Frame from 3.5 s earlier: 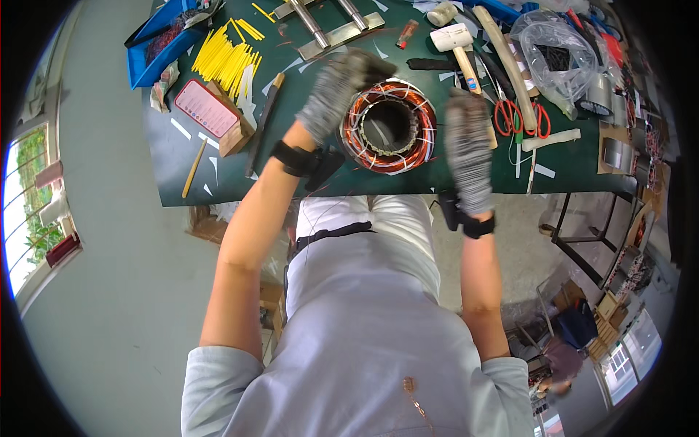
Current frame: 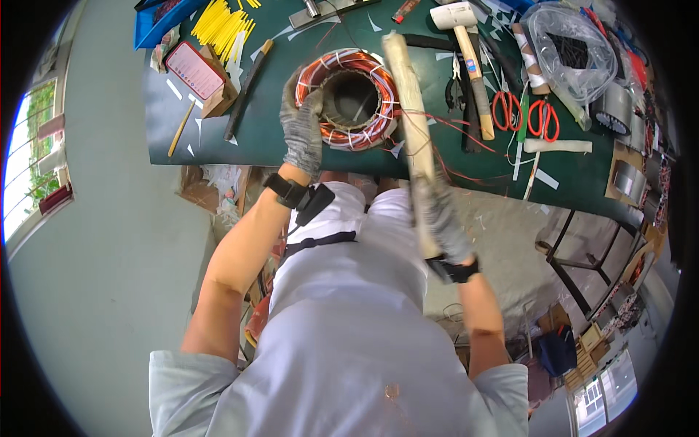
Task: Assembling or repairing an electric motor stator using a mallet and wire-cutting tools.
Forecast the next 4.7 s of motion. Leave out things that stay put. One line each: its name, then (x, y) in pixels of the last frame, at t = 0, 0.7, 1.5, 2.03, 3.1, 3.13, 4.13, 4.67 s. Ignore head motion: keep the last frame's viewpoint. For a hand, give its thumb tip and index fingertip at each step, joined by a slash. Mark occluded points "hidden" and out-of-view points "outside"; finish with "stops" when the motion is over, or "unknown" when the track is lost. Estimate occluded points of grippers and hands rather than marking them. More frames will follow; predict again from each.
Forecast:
copper-wound motor stator: (348, 101) (359, 102) (369, 103) (371, 107) (383, 83) (383, 83) (350, 95) (338, 96)
long pale wooden stick: (416, 137) (464, 134) (477, 72) (519, 105) (352, 30) stops
left hand: (324, 93)/(307, 73) (328, 101)/(312, 78) (332, 74)/(335, 59) (347, 65)/(350, 58) (232, 184)/(244, 159) (227, 200)/(235, 178) (339, 141)/(352, 100) (354, 142)/(355, 117)
right hand: (418, 192)/(419, 185) (439, 181)/(433, 174) (500, 143)/(517, 117) (483, 164)/(497, 151) (465, 82)/(444, 68) (473, 91)/(452, 74) (369, 324)/(373, 310) (450, 300)/(451, 291)

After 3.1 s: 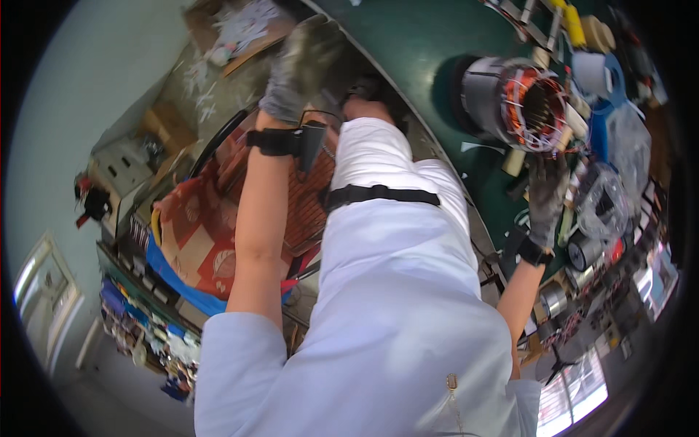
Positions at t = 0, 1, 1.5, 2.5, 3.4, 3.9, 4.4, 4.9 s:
copper-wound motor stator: (514, 104) (504, 91) (488, 82) (491, 96) (504, 120) (511, 129) stops
left hand: (307, 35)/(332, 26) (512, 118)/(540, 109) (486, 120)/(505, 109) (477, 127)/(497, 118) (535, 102)/(550, 112) (541, 109)/(557, 122) stops
right hand: (562, 172)/(553, 149) (288, 270)/(298, 258) (389, 292)/(388, 284) (373, 252)/(371, 250) (551, 129)/(556, 121) (562, 132)/(562, 129) (565, 135)/(564, 133) (559, 128)/(560, 124)

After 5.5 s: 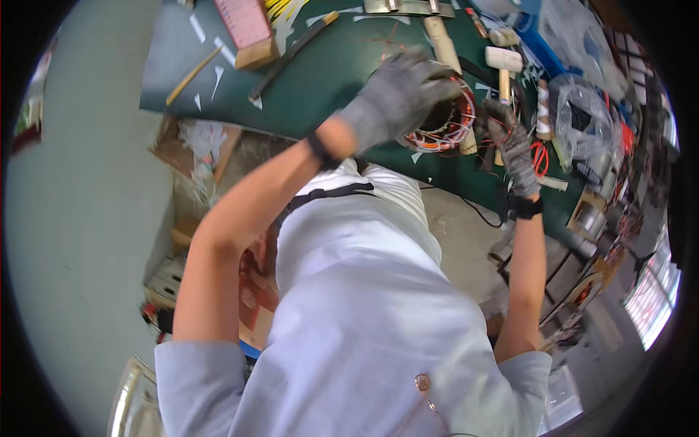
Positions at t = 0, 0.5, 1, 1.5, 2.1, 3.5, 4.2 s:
left hand: (429, 99)/(451, 88) (413, 68)/(413, 64) (431, 172)/(439, 148) (373, 154)/(368, 142) (219, 153)/(234, 185) (303, 204)/(325, 188) (395, 142)/(389, 141)
right hand: (484, 128)/(486, 109) (474, 145)/(478, 129) (556, 255)/(547, 247) (422, 183)/(440, 152) (508, 239)/(488, 244) (407, 198)/(421, 189) (424, 219)/(414, 219)

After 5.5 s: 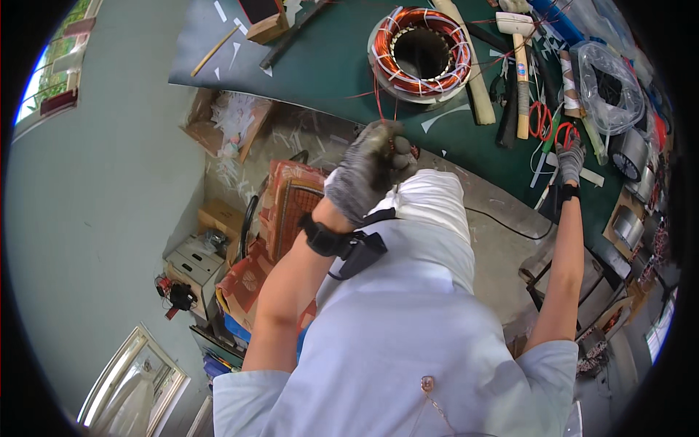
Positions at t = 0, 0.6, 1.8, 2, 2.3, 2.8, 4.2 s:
red-handled scissors: (568, 131) (575, 145) (399, 140) (403, 151) (463, 154) (540, 194) (357, 128)
left hand: (388, 127)/(398, 126) (428, 111)/(437, 113) (358, 133)/(364, 137) (364, 134)/(372, 137) (410, 148)/(414, 149) (460, 91)/(463, 94) (362, 80)/(364, 76)
right hand: (558, 141)/(572, 130) (570, 151)/(580, 137) (400, 148)/(393, 124) (404, 156)/(400, 133) (451, 150)/(453, 125) (510, 187)/(541, 171) (355, 143)/(363, 137)

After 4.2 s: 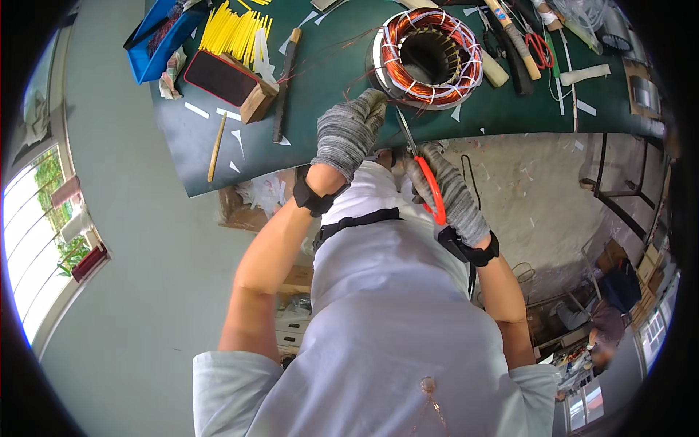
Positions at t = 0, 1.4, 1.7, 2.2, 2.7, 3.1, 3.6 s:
red-handled scissors: (422, 167) (550, 134) (546, 133) (500, 54) stops
left hand: (382, 109)/(379, 103) (305, 49)/(298, 43) (309, 79)/(302, 78) (241, 107)/(236, 108) (353, 167)/(352, 154) (345, 77)/(353, 77) (228, 71)/(247, 65)
right hand: (411, 171)/(412, 160) (528, 130)/(541, 109) (531, 128)/(538, 112) (507, 63)/(514, 47) (483, 135)/(477, 129) outside (372, 9)/(363, 11)

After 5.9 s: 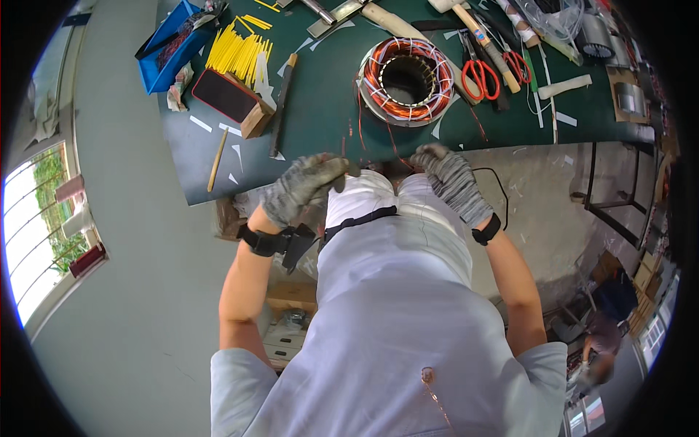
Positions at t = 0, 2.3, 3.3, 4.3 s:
copper-wound motor stator: (406, 82) (401, 82) (398, 76) (387, 74)
left hand: (342, 181)/(351, 166) (312, 50)/(307, 38) (443, 108)/(421, 95) (469, 73)/(472, 61)
right hand: (426, 161)/(418, 152) (412, 104)/(403, 89) (460, 107)/(457, 100) (618, 73)/(615, 60)

